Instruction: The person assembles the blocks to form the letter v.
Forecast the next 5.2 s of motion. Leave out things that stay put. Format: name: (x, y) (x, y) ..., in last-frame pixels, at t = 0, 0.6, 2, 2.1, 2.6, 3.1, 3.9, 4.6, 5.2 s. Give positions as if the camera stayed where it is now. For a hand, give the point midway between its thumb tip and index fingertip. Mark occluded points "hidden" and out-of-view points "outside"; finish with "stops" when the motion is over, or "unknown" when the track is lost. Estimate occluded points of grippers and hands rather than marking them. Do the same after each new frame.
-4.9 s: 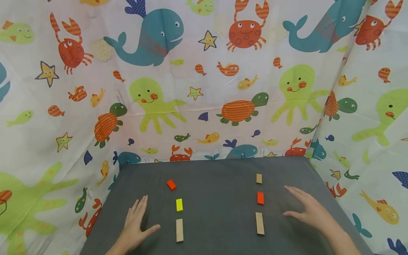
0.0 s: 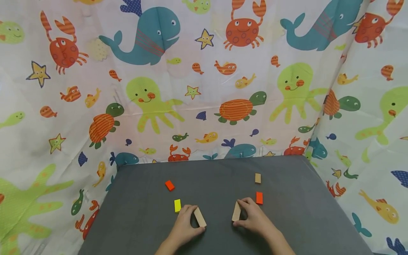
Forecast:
long plain wooden block: (200, 217) (203, 216) (211, 218) stops
long plain wooden block: (237, 212) (231, 210) (224, 215) stops
left hand: (204, 215) (207, 213) (214, 215) stops
right hand: (236, 211) (231, 210) (224, 215) (224, 215) (223, 216) (228, 210) (249, 196) (260, 193) (262, 194)

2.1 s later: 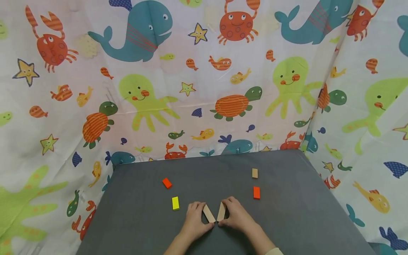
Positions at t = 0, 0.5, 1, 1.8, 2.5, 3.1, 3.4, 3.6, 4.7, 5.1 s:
right hand: (221, 212) (221, 212) (225, 206) (246, 192) (257, 189) (259, 189) (259, 191) (258, 191) (253, 192) (251, 190)

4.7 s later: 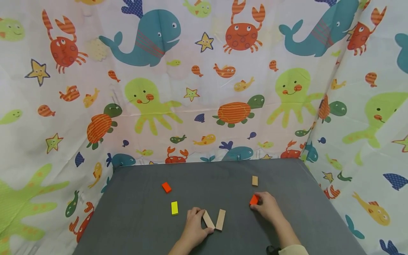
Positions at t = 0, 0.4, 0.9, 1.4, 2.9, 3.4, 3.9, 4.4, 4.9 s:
short red block: (254, 200) (251, 197) (246, 197) (241, 196) (227, 199) (225, 202) stops
right hand: (254, 199) (251, 196) (246, 196) (241, 195) (226, 198) stops

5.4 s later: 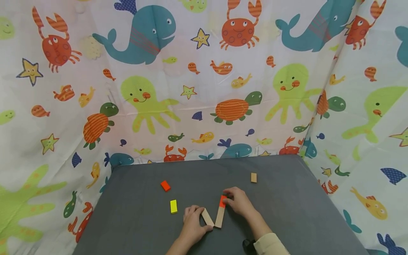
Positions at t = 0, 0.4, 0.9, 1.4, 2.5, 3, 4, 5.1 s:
right hand: (225, 195) (231, 188) (238, 183) (243, 179) (251, 177) (253, 177) (253, 177) (247, 179)

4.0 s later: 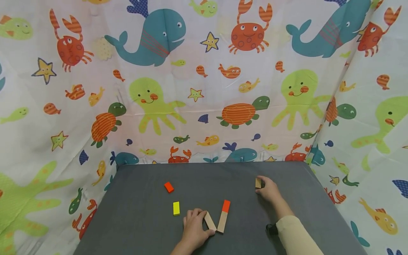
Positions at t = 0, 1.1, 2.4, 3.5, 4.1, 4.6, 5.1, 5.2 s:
short plain wooden block: (258, 183) (251, 185) (237, 188) (230, 193) stops
right hand: (257, 183) (251, 184) (236, 186) (230, 192) stops

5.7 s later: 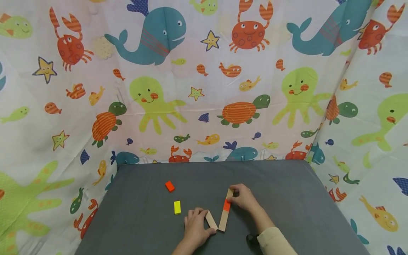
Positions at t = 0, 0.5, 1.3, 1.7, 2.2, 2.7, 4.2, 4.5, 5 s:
left hand: (214, 220) (214, 220) (210, 211) (206, 206) (199, 205) (193, 204) (180, 207) (181, 208) (186, 207)

